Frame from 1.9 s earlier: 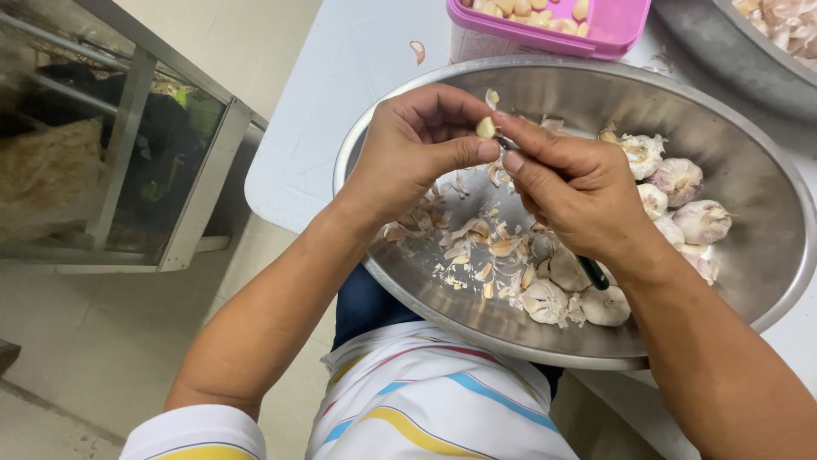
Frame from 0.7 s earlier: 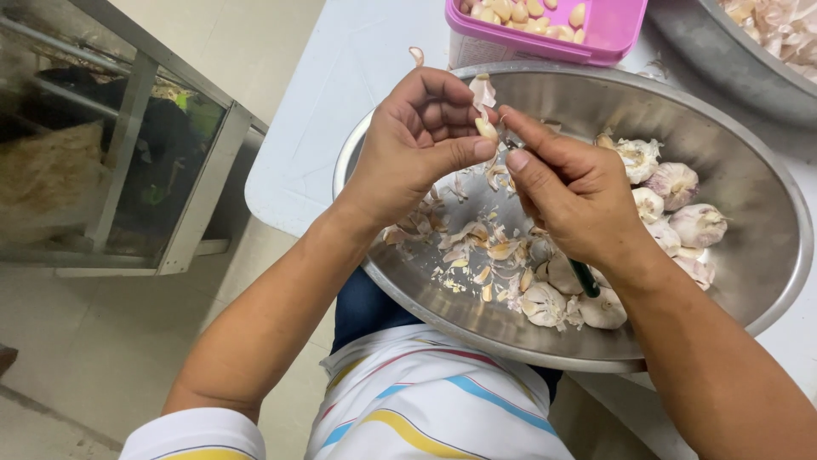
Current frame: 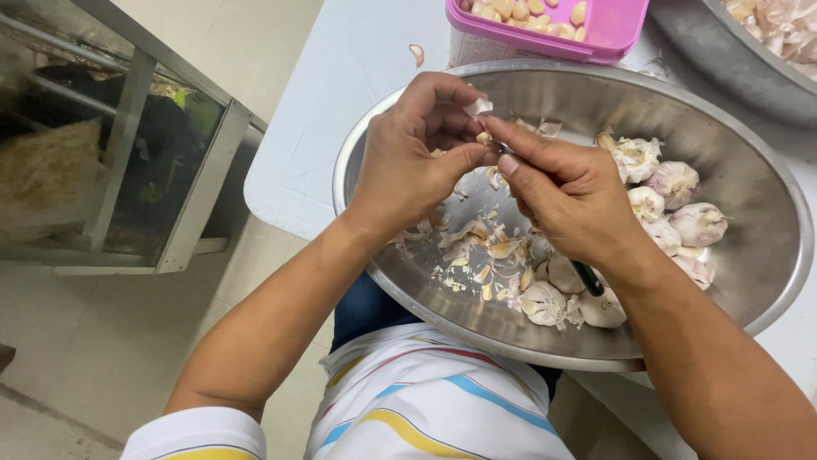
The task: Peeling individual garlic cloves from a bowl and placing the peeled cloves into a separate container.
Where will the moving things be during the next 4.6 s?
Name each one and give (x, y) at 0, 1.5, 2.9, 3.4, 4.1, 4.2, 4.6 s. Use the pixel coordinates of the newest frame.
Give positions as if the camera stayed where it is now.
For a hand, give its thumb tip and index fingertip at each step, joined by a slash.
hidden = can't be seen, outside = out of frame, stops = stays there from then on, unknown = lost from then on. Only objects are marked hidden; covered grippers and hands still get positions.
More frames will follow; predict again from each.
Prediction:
small green-handled knife: (585, 273) (582, 272) (582, 259) (595, 272) (593, 272) (609, 268) (671, 251)
garlic clove: (484, 137) (485, 139) (482, 125) (488, 124) (483, 132) (480, 124) outside
left hand: (500, 152)/(477, 105) (502, 158)/(476, 89) (482, 135)/(483, 97) (483, 129)/(481, 123) (477, 126)/(492, 106) (478, 121)/(487, 112) outside
right hand: (503, 164)/(488, 121) (507, 158)/(488, 127) (545, 127)/(541, 81) (509, 163)/(507, 103) (520, 143)/(511, 109) (521, 149)/(506, 120) (504, 198)/(478, 177)

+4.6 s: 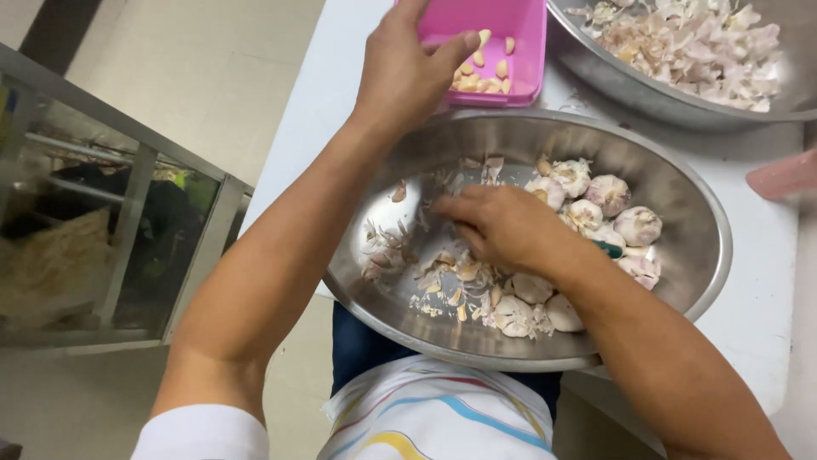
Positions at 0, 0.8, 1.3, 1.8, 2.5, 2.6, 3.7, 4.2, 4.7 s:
small green-handled knife: (605, 249) (640, 244) (636, 245) (631, 247) hidden hidden hidden (529, 270) (523, 277)
left hand: (473, 37)/(460, 7) (381, 199)/(393, 209) (454, 256)/(457, 239) (439, 259)/(445, 260) (419, 169)/(417, 163) (421, 171)/(420, 167) (412, 170)/(413, 160) (423, 175)/(421, 172) (428, 183)/(423, 187)
right hand: (459, 224)/(434, 209) (492, 175)/(476, 157) (495, 180)/(473, 158) (486, 189)/(464, 165) (446, 191)/(431, 160) (445, 190)/(429, 162) (450, 192)/(445, 147) (447, 189)/(431, 158) (443, 189)/(428, 162)

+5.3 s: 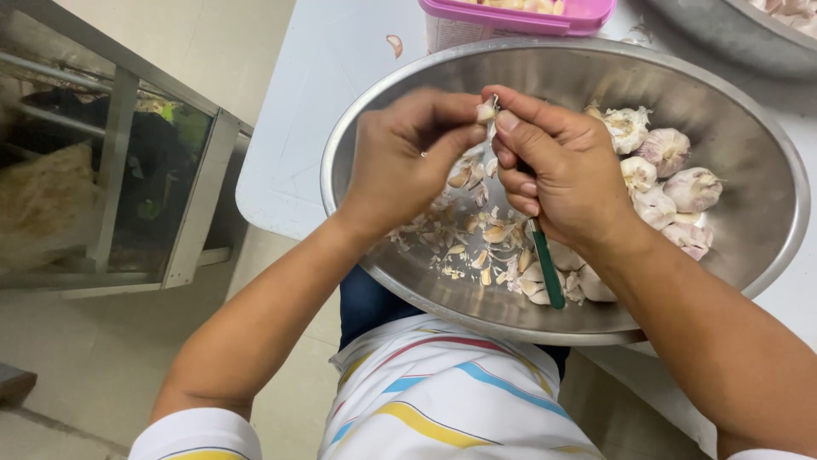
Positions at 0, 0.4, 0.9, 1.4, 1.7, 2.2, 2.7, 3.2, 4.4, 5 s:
small green-handled knife: (545, 258) (562, 252) (581, 217) (593, 236) (584, 238) (569, 248) (568, 248) (553, 255) (582, 240) (567, 246)
garlic clove: (485, 112) (479, 114) (473, 123) (461, 110) (464, 114) (466, 121) (462, 114) (466, 114) (458, 98) (461, 103)
left hand: (482, 132)/(482, 114) (481, 131)/(469, 113) (474, 146)/(482, 104) (463, 130)/(464, 94) (464, 130)/(460, 100) (470, 138)/(467, 106) (468, 132)/(463, 101) (472, 131)/(465, 97) (459, 126)/(461, 82) (460, 122)/(458, 88)
right hand: (501, 123)/(485, 92) (493, 137)/(477, 101) (576, 62)/(564, 31) (498, 132)/(483, 93) (492, 147)/(482, 88) (490, 143)/(472, 106) (488, 150)/(468, 104) (493, 140)/(475, 106) (500, 138)/(487, 84) (487, 145)/(473, 93)

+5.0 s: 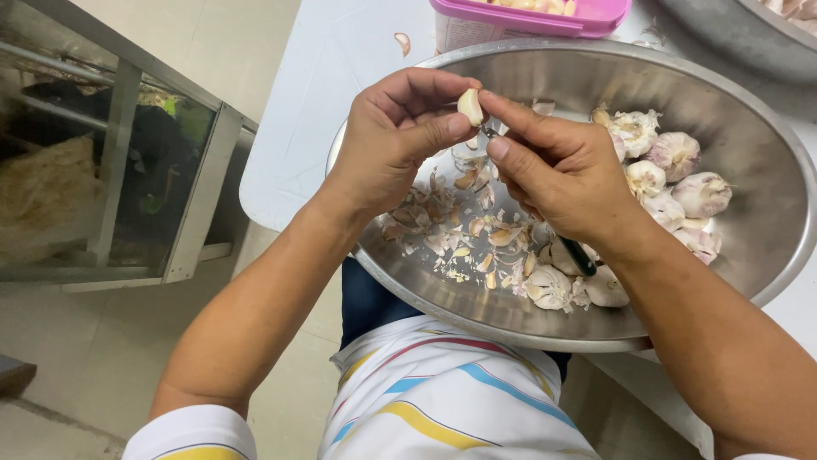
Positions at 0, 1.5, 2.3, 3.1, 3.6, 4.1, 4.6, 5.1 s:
garlic clove: (470, 106) (472, 111) (472, 116) (466, 110) (465, 109) (475, 125) (470, 109) (470, 107)
left hand: (469, 126)/(467, 90) (475, 133)/(467, 97) (471, 132)/(471, 97) (467, 122)/(454, 95) (467, 125)/(451, 101) (475, 135)/(465, 114) (468, 115)/(464, 98) (469, 121)/(456, 97)
right hand: (496, 149)/(483, 95) (496, 151)/(482, 103) (508, 136)/(493, 103) (507, 142)/(500, 77) (497, 153)/(483, 95) (512, 132)/(498, 94) (518, 122)/(510, 76) (503, 147)/(491, 91)

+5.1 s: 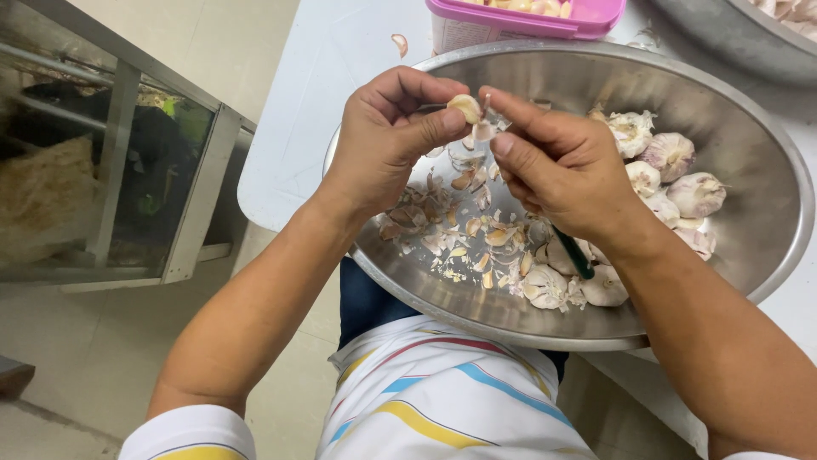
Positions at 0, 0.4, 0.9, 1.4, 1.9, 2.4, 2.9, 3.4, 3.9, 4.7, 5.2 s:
garlic clove: (466, 107) (464, 110) (464, 115) (469, 118) (464, 107) (460, 105) (470, 112) (475, 119) (467, 109) (478, 121) (466, 106)
left hand: (465, 121)/(453, 98) (470, 131)/(454, 103) (477, 135)/(455, 112) (479, 137)/(461, 112) (474, 124)/(462, 100) (468, 119)/(458, 96) (479, 134)/(467, 100) (479, 140)/(471, 111) (471, 122)/(472, 99) (478, 136)/(476, 121) (463, 116)/(473, 83)
right hand: (499, 147)/(487, 92) (491, 150)/(476, 97) (491, 148)/(477, 108) (502, 134)/(487, 101) (507, 121)/(531, 91) (505, 131)/(493, 81) (497, 144)/(487, 88) (492, 146)/(479, 102) (505, 130)/(499, 83) (497, 139)/(484, 103) (501, 132)/(499, 76)

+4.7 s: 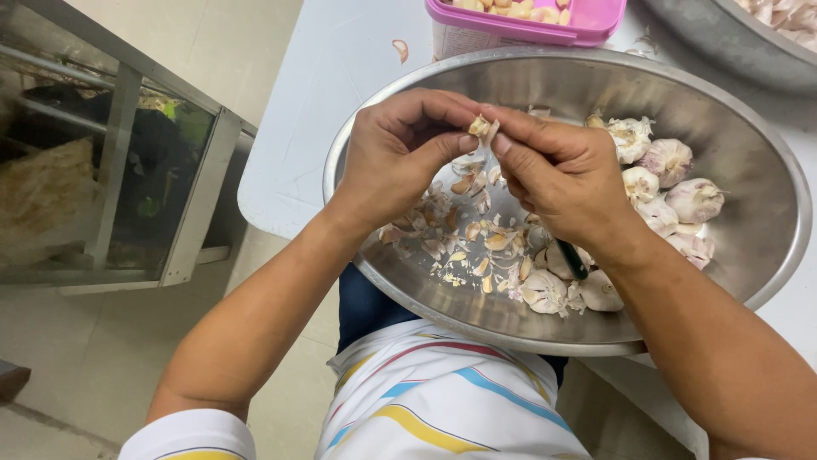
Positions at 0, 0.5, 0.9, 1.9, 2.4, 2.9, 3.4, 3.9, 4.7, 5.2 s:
garlic clove: (479, 126) (467, 112) (466, 111) (461, 112) (466, 115) (473, 124) (472, 127) (472, 131) (478, 145) (475, 137)
left hand: (479, 141)/(477, 126) (464, 121)/(474, 89) (463, 120)/(457, 108) (456, 118)/(469, 87) (457, 122)/(465, 103) (465, 136)/(459, 124) (464, 140)/(456, 127) (467, 143)/(454, 135) (478, 155)/(457, 144) (472, 149)/(469, 128)
right hand: (497, 145)/(484, 109) (502, 137)/(500, 82) (490, 150)/(480, 109) (505, 133)/(498, 94) (487, 156)/(479, 103) (490, 158)/(481, 105) (488, 160)/(477, 110) (490, 163)/(479, 114) (499, 154)/(483, 123) (540, 114)/(529, 80)

